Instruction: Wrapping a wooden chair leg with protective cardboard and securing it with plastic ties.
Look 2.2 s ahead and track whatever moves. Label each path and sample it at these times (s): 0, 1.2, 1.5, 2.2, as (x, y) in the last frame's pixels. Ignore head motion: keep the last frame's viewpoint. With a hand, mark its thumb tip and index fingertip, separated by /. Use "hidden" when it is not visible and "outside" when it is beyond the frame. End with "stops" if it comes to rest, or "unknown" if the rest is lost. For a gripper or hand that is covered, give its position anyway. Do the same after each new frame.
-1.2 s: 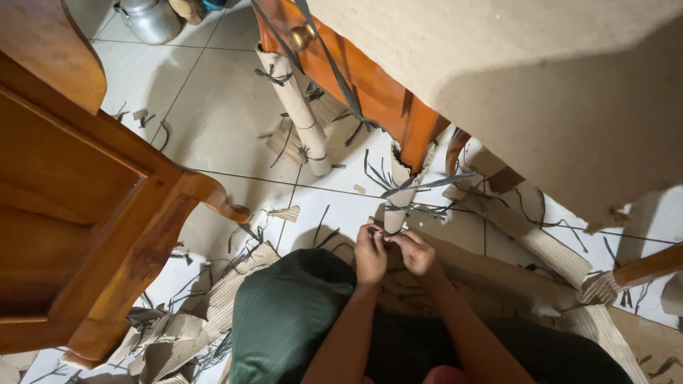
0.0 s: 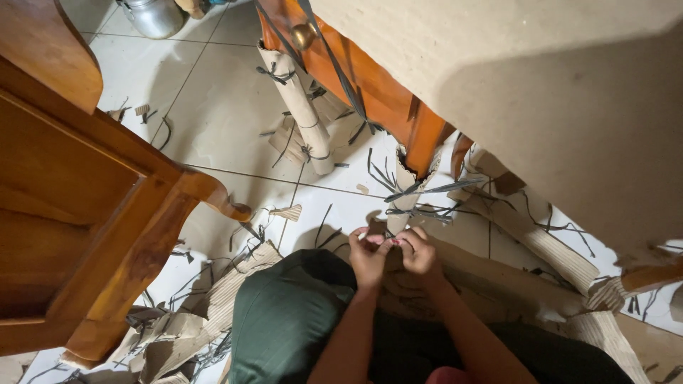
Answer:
left hand: (390, 239)/(368, 228) (385, 240)/(367, 239) (383, 234)/(371, 240) (406, 258)/(396, 253)
right hand: (399, 238)/(396, 239) (401, 238)/(398, 239) (407, 227)/(411, 237) (409, 282)/(405, 271)

